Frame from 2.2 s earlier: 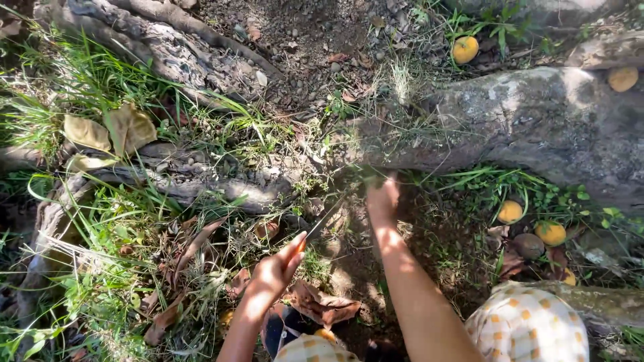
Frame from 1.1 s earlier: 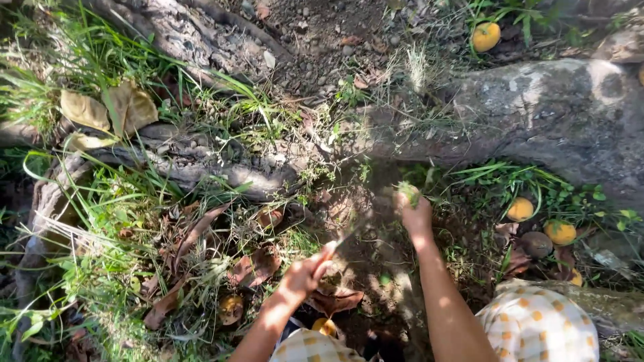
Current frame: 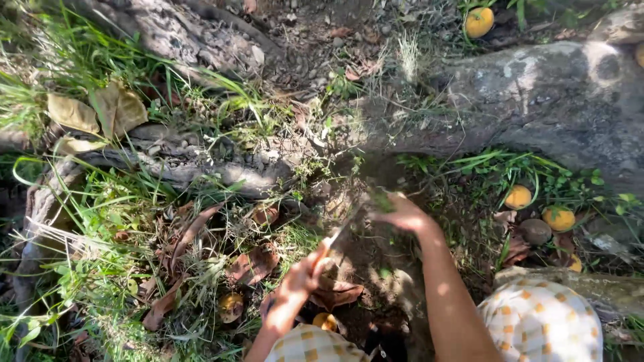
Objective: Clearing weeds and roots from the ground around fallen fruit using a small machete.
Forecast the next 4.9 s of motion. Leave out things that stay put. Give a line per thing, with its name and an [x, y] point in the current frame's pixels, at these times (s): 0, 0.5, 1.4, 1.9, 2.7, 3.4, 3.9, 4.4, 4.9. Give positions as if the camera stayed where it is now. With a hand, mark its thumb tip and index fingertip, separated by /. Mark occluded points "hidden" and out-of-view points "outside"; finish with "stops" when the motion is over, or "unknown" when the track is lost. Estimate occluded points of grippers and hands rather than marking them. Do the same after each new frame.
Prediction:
small machete with orange handle: [338, 232] [316, 210] [338, 233] [360, 206] [379, 198] [371, 203] [382, 194] [373, 209] [368, 227]
left hand: [318, 256]/[328, 255] [312, 235]/[309, 216] [313, 256]/[320, 252] [343, 225]/[348, 213] [344, 218]/[367, 215] [355, 213]/[360, 195] [355, 228]/[360, 215] [360, 230]/[367, 210] [347, 248]/[357, 228]
right hand: [371, 212]/[386, 196] [368, 167]/[363, 160] [418, 196]/[443, 188] [379, 221]/[379, 201] [424, 173]/[429, 167] [434, 165]/[428, 164] [418, 186]/[416, 184] [424, 182]/[427, 190] [423, 196]/[431, 202]

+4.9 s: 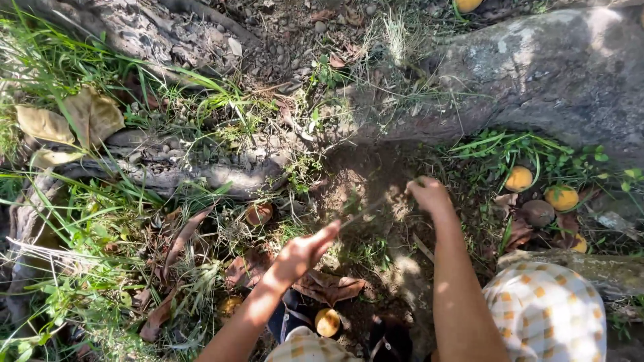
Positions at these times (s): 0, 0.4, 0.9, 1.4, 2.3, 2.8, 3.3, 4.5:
small machete with orange handle: [348, 221] [368, 196] [311, 210] [374, 210] hidden hidden [481, 219] [512, 256]
clump of cut weeds and soil: hidden hidden hidden hidden hidden hidden [514, 250] [636, 346]
left hand: [328, 244]/[337, 223] [345, 205]/[358, 199] [301, 240]/[298, 216] [352, 226]/[361, 207] [448, 171]/[443, 166] [465, 183]/[462, 181] [466, 215]/[472, 200] [490, 268]/[490, 248]
right hand: [405, 183]/[415, 188] [410, 182]/[406, 188] [394, 165]/[395, 156] [424, 182]/[444, 180] [366, 243]/[374, 217] [486, 296]/[470, 257] [495, 263]/[489, 257] [570, 267]/[590, 272]

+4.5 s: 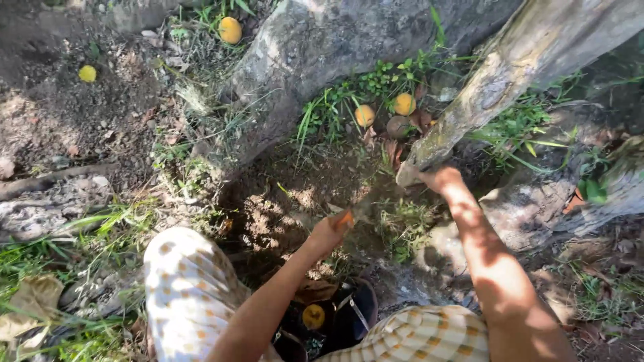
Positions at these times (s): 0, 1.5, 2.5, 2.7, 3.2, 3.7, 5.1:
small machete with orange handle: [358, 207] [349, 226] [337, 208] [336, 223] [346, 196] [332, 193] [321, 190]
left hand: [346, 228]/[347, 211] [341, 250]/[340, 233] [331, 227]/[330, 213] [321, 248]/[325, 227] [338, 218]/[336, 201] [322, 220]/[321, 203] [314, 214]/[309, 202]
right hand: [409, 180]/[435, 167] [385, 178]/[386, 181] [374, 180]/[371, 165] [374, 161]/[374, 154] [372, 168]/[375, 159] [375, 167]/[375, 154] [355, 154]/[360, 150]

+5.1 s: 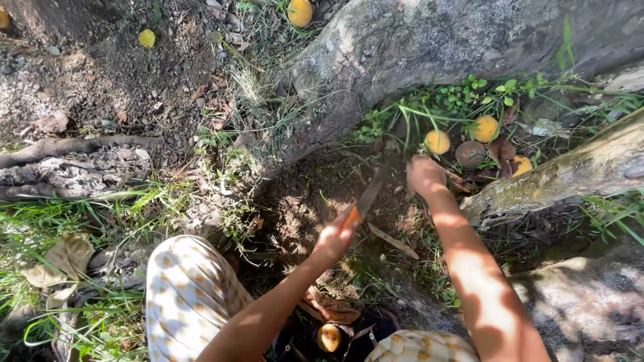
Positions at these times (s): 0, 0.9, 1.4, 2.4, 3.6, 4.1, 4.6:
small machete with orange handle: [367, 198] [376, 190] [368, 179] [351, 193] [351, 204] [346, 189] [335, 197]
round orange fruit: [437, 142] [442, 158] [445, 153] stops
left hand: [355, 222]/[352, 207] [363, 212]/[362, 196] [356, 207]/[362, 183] [334, 226]/[335, 203] [327, 217]/[339, 205] [329, 218]/[333, 198] [322, 223]/[324, 213]
right hand: [412, 164]/[418, 160] [411, 161]/[414, 175] [414, 194]/[412, 192] [423, 200]/[411, 171] [394, 157]/[397, 166] [381, 157]/[380, 153] [390, 202]/[402, 179]

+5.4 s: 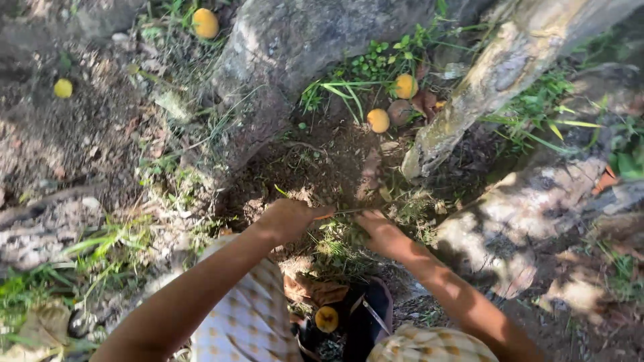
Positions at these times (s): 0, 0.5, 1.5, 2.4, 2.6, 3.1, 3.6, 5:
small machete with orange handle: [340, 211] [341, 198] [259, 256] [447, 254] [401, 251] [297, 264] [361, 279] [358, 283]
clump of cut weeds and soil: [411, 213] [361, 213] [271, 297] stops
left hand: [305, 217]/[332, 206] [316, 211]/[334, 195] [222, 296]/[249, 266] [408, 281]/[431, 259] [377, 288]/[397, 255] [310, 292]/[302, 277] [357, 300]/[355, 286] [354, 302]/[349, 293]
right hand: [366, 239]/[359, 218] [336, 232]/[361, 206] [379, 199]/[374, 193] [458, 187]/[456, 181] [465, 195]/[454, 186] [469, 208]/[457, 197] [404, 251]/[385, 236] [477, 217]/[481, 204]

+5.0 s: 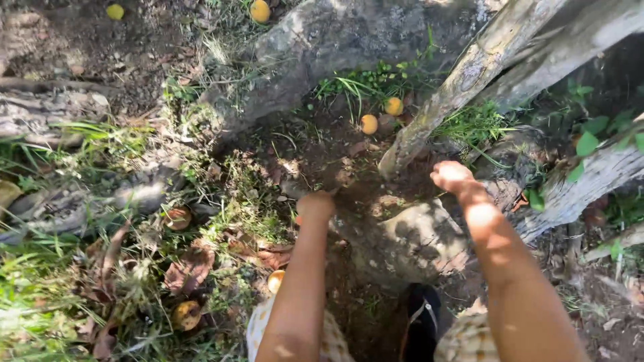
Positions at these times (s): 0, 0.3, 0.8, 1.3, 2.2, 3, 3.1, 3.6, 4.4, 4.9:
small machete with orange handle: [331, 193] [336, 191] [340, 195] [354, 189] [353, 184] [356, 173] [338, 167] [341, 171] [388, 183] [390, 184]
left hand: [324, 205]/[321, 202] [328, 207]/[324, 205] [347, 216]/[336, 204] [356, 224]/[350, 195] [354, 202]/[345, 188] [356, 191]/[348, 181] [344, 188]/[337, 184] [343, 191]/[332, 181] [384, 196]/[376, 187] [387, 196]/[378, 189]
right hand: [428, 171]/[433, 166] [436, 165]/[443, 169] [405, 166]/[406, 152] [402, 145]/[404, 146] [374, 156]/[374, 152] [363, 146]/[357, 144] [363, 140]/[359, 138] [349, 154]/[348, 150] [406, 155]/[413, 153] [422, 129]/[424, 128]

